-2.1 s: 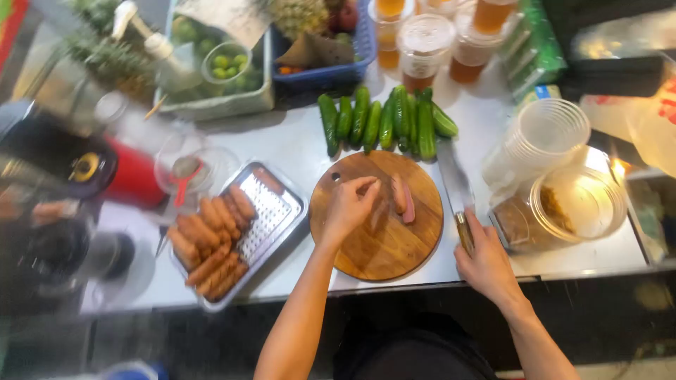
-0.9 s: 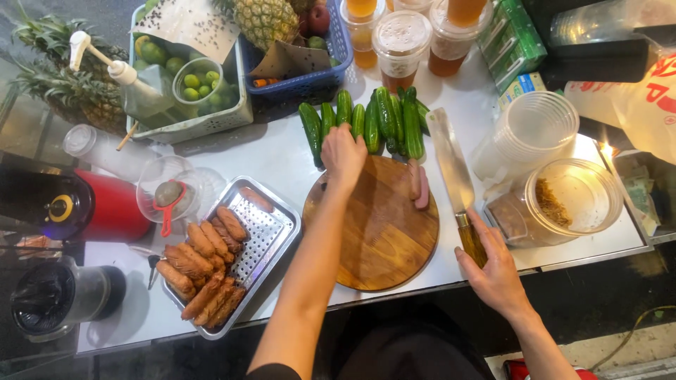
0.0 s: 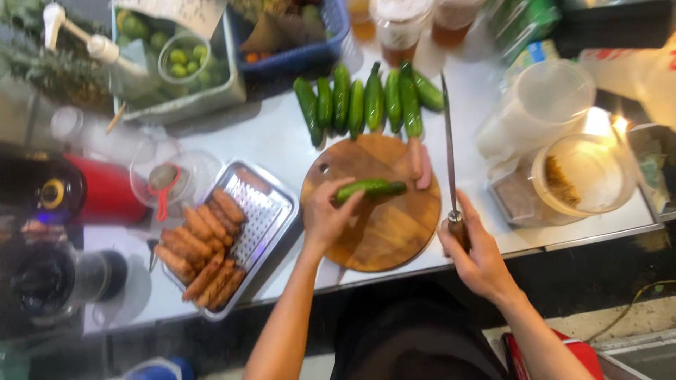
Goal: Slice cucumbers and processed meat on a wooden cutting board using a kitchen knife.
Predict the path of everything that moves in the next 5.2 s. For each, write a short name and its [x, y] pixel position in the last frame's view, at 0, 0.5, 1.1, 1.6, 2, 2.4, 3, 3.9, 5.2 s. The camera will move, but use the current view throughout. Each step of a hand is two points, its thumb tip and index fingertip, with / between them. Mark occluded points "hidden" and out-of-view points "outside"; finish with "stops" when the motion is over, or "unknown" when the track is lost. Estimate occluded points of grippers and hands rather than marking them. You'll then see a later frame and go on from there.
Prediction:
kitchen knife with wooden handle: [451, 169] [377, 202] [391, 217] [379, 201] [373, 212] [375, 216] [421, 187] stops
green cucumber: [369, 189] [361, 206] [365, 206] [339, 209] [340, 221] [339, 219] [361, 221] hidden [333, 227]
dark green cucumber tip: hidden hidden hidden [375, 187] [375, 187] [375, 187] [375, 187] [373, 200] hidden
left hand: [361, 194]/[353, 181] [370, 213]/[362, 195] [369, 212]/[361, 195] [338, 213]/[326, 199] [345, 225]/[332, 209] [346, 223]/[334, 210] [390, 216]/[373, 189] [389, 208]/[383, 188] [190, 186]/[181, 181]
right hand: [442, 235]/[456, 193] [405, 247]/[403, 226] [415, 259]/[413, 241] [404, 242]/[402, 224] [399, 255]/[399, 235] [400, 261]/[399, 240] [433, 229]/[430, 223] [434, 229]/[431, 212] [433, 233]/[431, 213]

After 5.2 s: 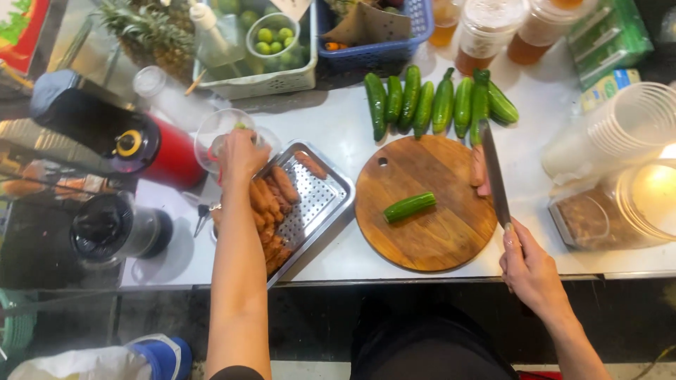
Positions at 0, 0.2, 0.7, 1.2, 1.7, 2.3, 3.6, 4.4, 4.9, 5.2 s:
kitchen knife with wooden handle: [496, 188] [499, 189] [506, 191] [471, 193] [448, 191] [475, 190] [429, 202] [443, 205] [442, 208] [436, 200]
green cucumber: [410, 207] [410, 207] [410, 207] [410, 207] [427, 216] [357, 139] [354, 148] stops
green cucumber: [424, 109] [424, 109] [425, 101] [380, 150] [403, 193] [384, 208] [407, 203] [406, 210] stops
left hand: [264, 145]/[256, 139] [281, 130]/[267, 119] [423, 128]/[408, 130] [366, 147]/[359, 133] [421, 207]/[401, 193] [364, 151]/[350, 156] [408, 210]/[406, 192] [405, 218]/[396, 201] stops
right hand: [506, 235]/[503, 216] [509, 239]/[504, 219] [515, 245]/[511, 228] [486, 242]/[483, 223] [468, 238]/[464, 222] [489, 239]/[481, 224] [449, 241]/[446, 227] [464, 250]/[463, 234] [464, 253]/[464, 237] [457, 241]/[453, 230]

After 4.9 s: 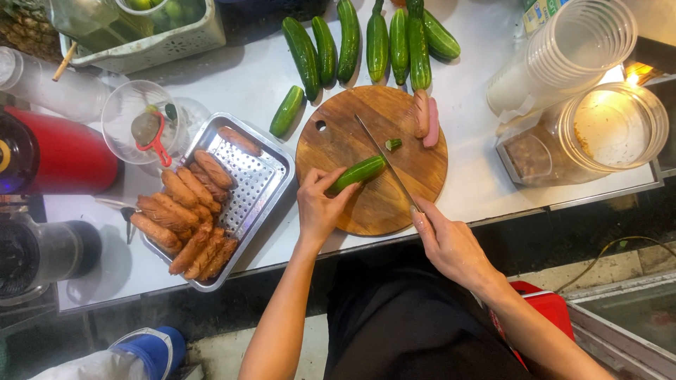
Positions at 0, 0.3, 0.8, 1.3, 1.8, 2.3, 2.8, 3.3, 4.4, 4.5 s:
kitchen knife with wooden handle: [390, 169] [383, 161] [439, 137] [436, 141] [440, 150] [441, 149] [453, 152] [398, 153] [387, 158] [387, 158]
green cucumber: [357, 174] [357, 174] [339, 161] [339, 161] [351, 153] [270, 95] [267, 104] stops
green cucumber: [377, 44] [377, 44] [377, 44] [377, 44] [377, 44] [377, 44] [384, 26] [366, 163] stops
left hand: [355, 186]/[344, 166] [355, 187]/[346, 167] [398, 165]/[397, 145] [302, 136]/[290, 119] [359, 167]/[347, 149] [273, 103]/[261, 88] [395, 38]/[375, 42] [361, 178]/[361, 152] [370, 172]/[363, 148] [368, 170]/[358, 140]
right hand: [416, 215]/[416, 196] [408, 202]/[405, 190] [455, 192]/[449, 176] [452, 191]/[446, 174] [454, 201]/[448, 182] [456, 203]/[452, 184] [464, 208]/[462, 189] [422, 204]/[422, 181] [411, 199]/[407, 185] [414, 200]/[407, 185]

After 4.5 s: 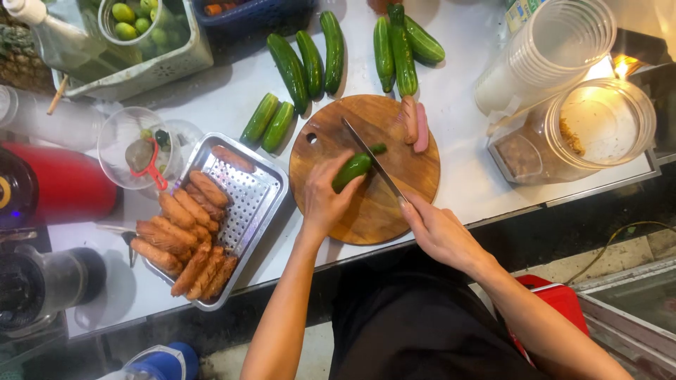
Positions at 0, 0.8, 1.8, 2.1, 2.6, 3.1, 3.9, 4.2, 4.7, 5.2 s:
kitchen knife with wooden handle: [377, 166] [386, 168] [392, 186] [379, 170] [410, 146] [403, 165] [393, 171] [417, 154] [413, 160] [386, 174]
green cucumber: [352, 171] [356, 171] [353, 171] [343, 165] [288, 134] stops
narrow dark cucumber tip: [378, 149] [378, 149] [378, 149] [378, 149] [378, 149] [378, 149] [378, 149] [413, 155] [415, 157] [286, 152]
small round cucumber slice: hidden hidden hidden [395, 153] [395, 153] [395, 153] [395, 153] [395, 153] [407, 156] [301, 147]
left hand: [360, 179]/[347, 150] [360, 176]/[350, 156] [360, 176]/[350, 156] [353, 170]/[342, 150] [385, 152]/[380, 137] [357, 169]/[351, 157] [330, 160]/[341, 152] [396, 165]/[385, 149] [382, 150]/[385, 145] [290, 127]/[299, 128]
right hand: [406, 206]/[400, 191] [413, 212]/[408, 192] [420, 230]/[416, 209] [407, 210]/[401, 193] [432, 201]/[429, 181] [425, 215]/[427, 185] [417, 217]/[417, 188] [432, 202]/[440, 172] [433, 211]/[437, 179] [412, 221]/[413, 189]

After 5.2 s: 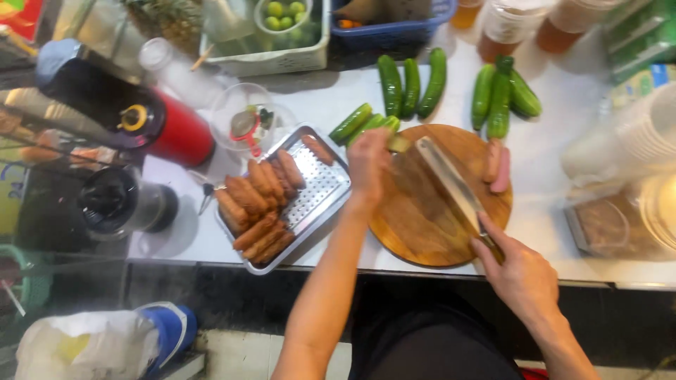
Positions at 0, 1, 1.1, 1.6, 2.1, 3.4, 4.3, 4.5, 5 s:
kitchen knife with wooden handle: [458, 195] [542, 202] [541, 202] [482, 189] [461, 193] [455, 194] [497, 186] [511, 185] [512, 190]
green cucumber: [500, 100] [508, 87] [517, 75] [438, 186] [442, 186] [434, 192] [384, 184] [400, 178] [400, 178]
left hand: [381, 130]/[388, 133] [515, 85]/[501, 64] [520, 83]/[509, 61] [434, 198]/[433, 181] [434, 198]/[434, 184] [427, 202]/[425, 184] [437, 183]/[436, 158] [467, 175]/[475, 139] [456, 179]/[465, 165]
right hand: [473, 245]/[481, 216] [531, 256]/[551, 234] [532, 255]/[550, 233] [491, 239]/[495, 214] [478, 243]/[478, 224] [470, 243]/[473, 225] [504, 237]/[504, 222] [515, 236]/[512, 221] [512, 239]/[509, 224]

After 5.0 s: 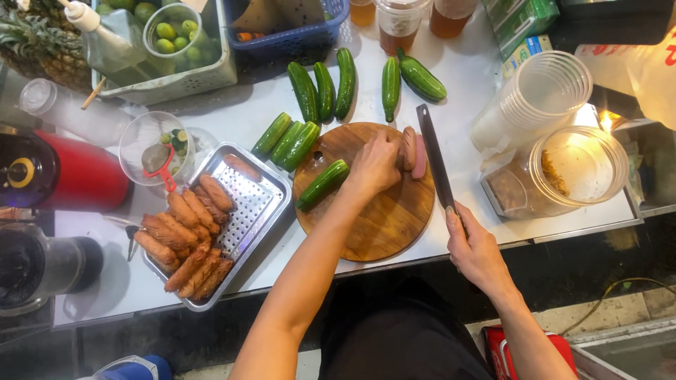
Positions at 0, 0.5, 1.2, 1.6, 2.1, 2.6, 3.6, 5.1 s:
kitchen knife with wooden handle: [438, 169] [435, 172] [444, 169] [444, 171] [445, 172] [418, 170] [403, 185] [410, 185]
green cucumber: [391, 88] [391, 88] [391, 88] [391, 88] [376, 94] [372, 178] [386, 188] [383, 188]
left hand: [391, 168]/[396, 152] [391, 170]/[395, 151] [208, 127]/[190, 115] [348, 102]/[339, 89] [385, 98]/[362, 73] [379, 175]/[365, 141] [387, 199]/[377, 180] [383, 201]/[371, 177]
right hand: [448, 216]/[445, 200] [446, 219]/[444, 203] [454, 218]/[453, 206] [453, 220]/[451, 204] [456, 222]/[452, 206] [435, 217]/[431, 202] [425, 229]/[425, 210] [430, 227]/[430, 207]

